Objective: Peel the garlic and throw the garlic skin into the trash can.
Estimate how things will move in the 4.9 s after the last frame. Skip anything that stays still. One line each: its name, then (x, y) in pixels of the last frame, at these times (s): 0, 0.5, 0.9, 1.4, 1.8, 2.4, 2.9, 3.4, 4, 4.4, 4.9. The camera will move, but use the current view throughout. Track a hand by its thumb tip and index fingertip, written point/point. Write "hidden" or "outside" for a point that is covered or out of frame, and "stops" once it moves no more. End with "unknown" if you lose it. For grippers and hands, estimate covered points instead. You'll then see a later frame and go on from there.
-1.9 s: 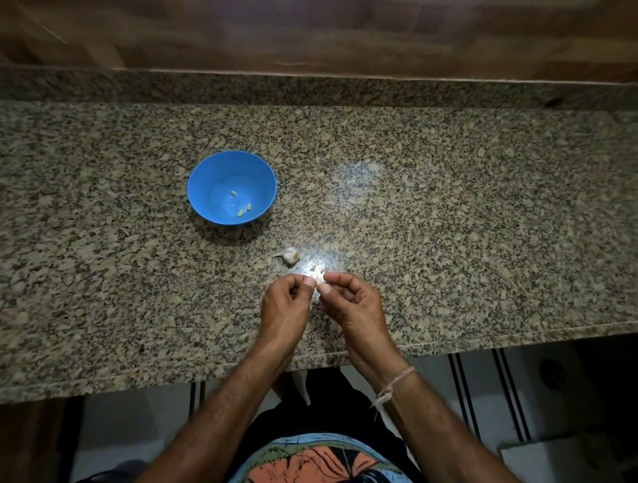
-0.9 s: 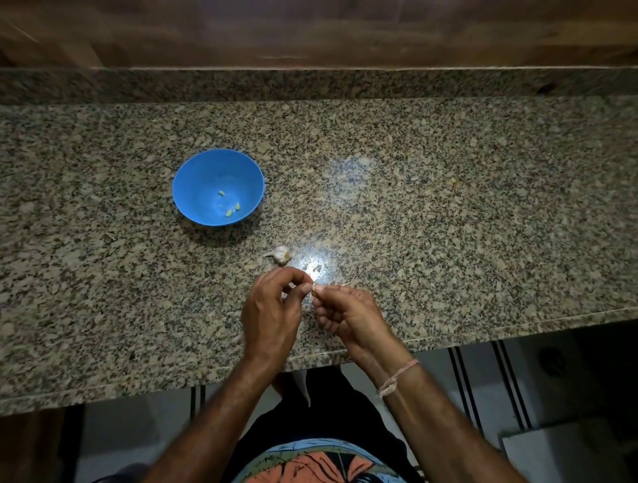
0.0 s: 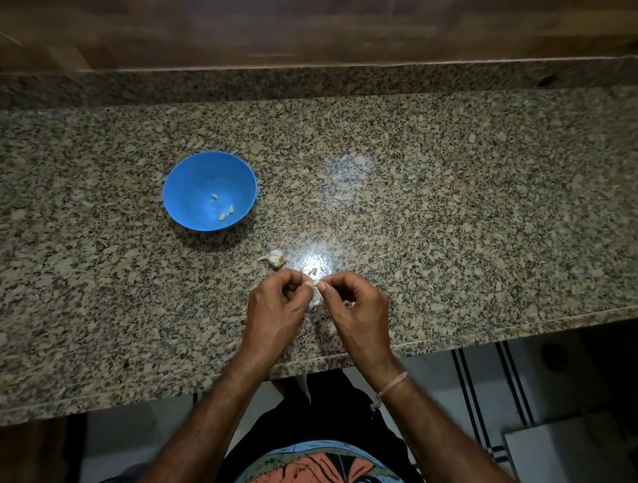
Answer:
small garlic clove: (316, 285) (310, 285) (310, 278) (309, 278) (308, 279) (305, 280) (310, 275) (309, 278) (315, 280) (312, 282) (303, 276)
left hand: (309, 281)/(310, 287) (302, 278)/(310, 293) (305, 278)/(303, 275) (306, 282)/(304, 272) (305, 279)/(303, 272) (301, 279)/(298, 281) (302, 273)/(303, 276) (303, 279)/(304, 286) (299, 276)/(299, 273) (307, 280)/(308, 277) (299, 274)/(299, 274)
right hand: (322, 284)/(323, 285) (318, 283)/(316, 284) (315, 279)/(316, 281) (312, 280)/(313, 278) (314, 280)/(314, 278) (310, 280)/(310, 277) (318, 277)/(317, 276) (315, 278)/(313, 278) (317, 281)/(316, 283) (314, 279)/(310, 288) (319, 280)/(318, 273)

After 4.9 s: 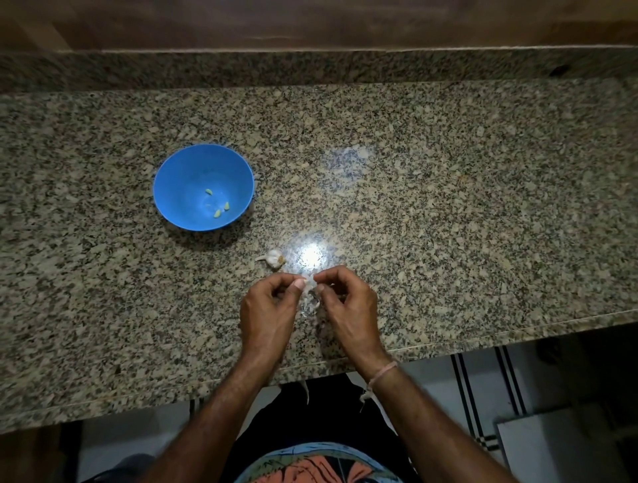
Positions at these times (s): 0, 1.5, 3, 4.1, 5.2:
small garlic clove: (303, 280) hidden (252, 281) stops
bunch of papery garlic skins: hidden (296, 300) (273, 375) (266, 380) (276, 348)
left hand: (299, 277)/(299, 277) (278, 290)/(298, 286) (242, 356)/(264, 361) (236, 361)/(258, 367) (242, 333)/(271, 333)
right hand: (320, 283)/(319, 276) (307, 300)/(301, 297) (295, 327)/(278, 288) (294, 331)/(293, 328) (323, 308)/(310, 281)

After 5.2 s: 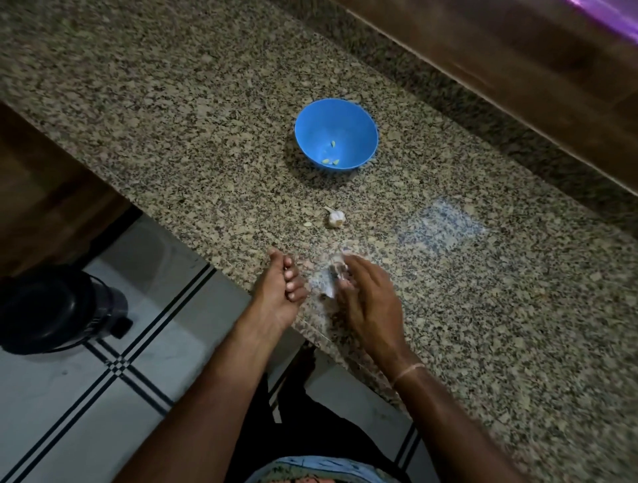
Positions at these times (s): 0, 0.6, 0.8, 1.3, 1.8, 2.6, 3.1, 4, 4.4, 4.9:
bunch of papery garlic skins: (285, 277) (258, 287) (261, 287) (260, 286) (247, 283) hidden hidden (10, 325) (27, 307) hidden
left hand: (274, 246)/(292, 262) (249, 254)/(263, 275) (250, 256)/(266, 277) (250, 255)/(266, 276) (238, 253)/(251, 275) outside outside outside/(15, 316) outside/(25, 309) outside
right hand: (344, 279)/(350, 254) (324, 274)/(349, 243) (307, 273)/(327, 239) (297, 264)/(296, 248) (306, 260)/(303, 257) outside outside (21, 304)/(17, 308) (22, 302)/(28, 299) outside/(11, 292)

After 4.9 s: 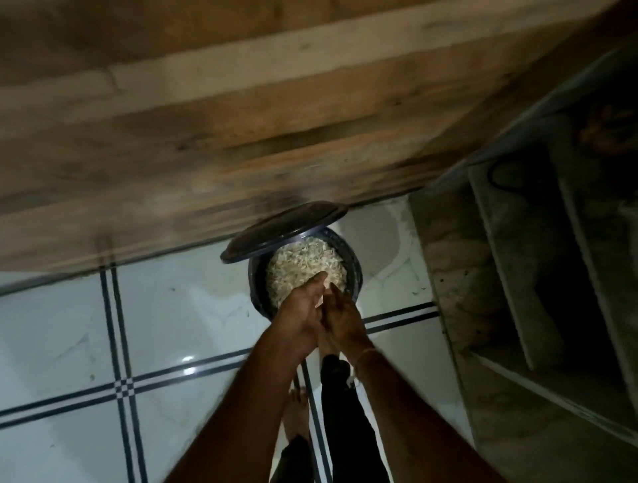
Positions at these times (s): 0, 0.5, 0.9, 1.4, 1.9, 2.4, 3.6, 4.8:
left hand: (328, 277)/(340, 281) outside unknown
right hand: (324, 287)/(322, 275) outside unknown

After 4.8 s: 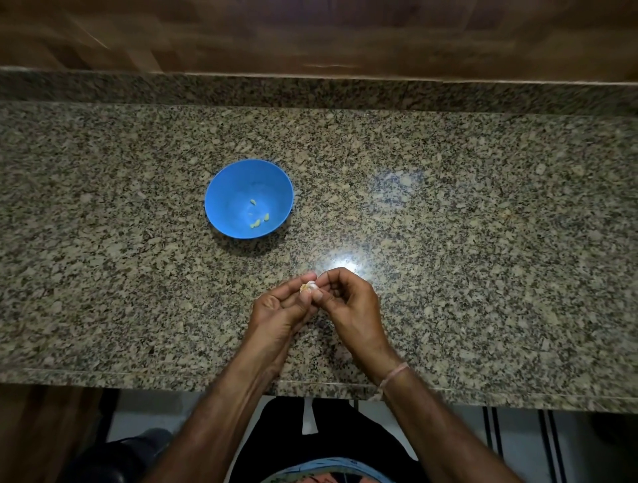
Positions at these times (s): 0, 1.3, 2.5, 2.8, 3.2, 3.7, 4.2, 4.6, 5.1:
garlic bulb with stem: (309, 290) (300, 268) stops
small garlic clove: hidden (324, 310) (321, 307) (320, 307) (317, 302) (307, 305) (308, 304) (308, 305) (303, 306)
left hand: (314, 292)/(317, 274) (299, 312)/(288, 299) (300, 314)/(291, 303) (302, 314)/(292, 303) (299, 309)/(300, 304) (302, 307)/(304, 303) (303, 306)/(305, 303) (301, 307)/(305, 302) (301, 306)/(300, 308)
right hand: (313, 290)/(317, 286) (326, 310)/(327, 312) (315, 299)/(322, 301) (317, 298)/(322, 302) (323, 305)/(319, 303) (312, 306)/(310, 307) (315, 304)/(314, 305) (315, 304)/(314, 305) (309, 306)/(308, 304)

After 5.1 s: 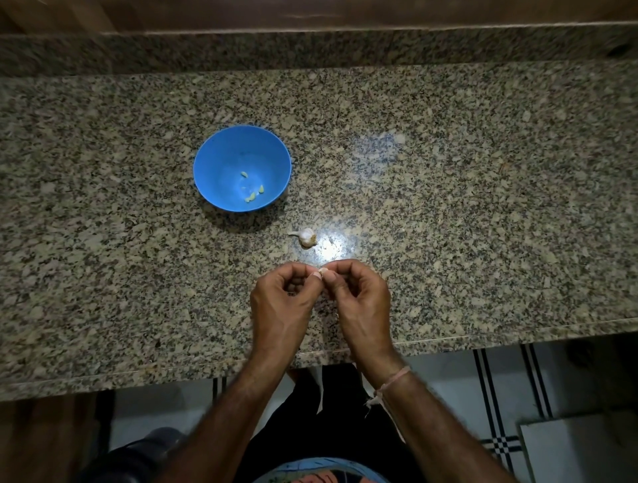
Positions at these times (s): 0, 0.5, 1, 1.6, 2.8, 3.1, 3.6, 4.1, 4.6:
small garlic clove: (321, 272) (329, 275) (331, 271) (337, 268) (327, 276) (324, 276) (338, 267) (333, 271) (330, 281)
left hand: (320, 272)/(319, 275) (326, 275)/(329, 281) (329, 271)/(333, 277) (311, 271)/(322, 274) (323, 271)/(322, 269) (321, 271)/(319, 271) (307, 280)/(310, 275) (329, 272)/(327, 271) (323, 280)/(325, 280)
right hand: (327, 272)/(326, 270) (328, 279)/(323, 275) (337, 271)/(334, 267) (342, 270)/(338, 266) (332, 275)/(330, 270) (329, 275)/(328, 271) (340, 273)/(338, 264) (337, 272)/(335, 264) (333, 281)/(331, 274)

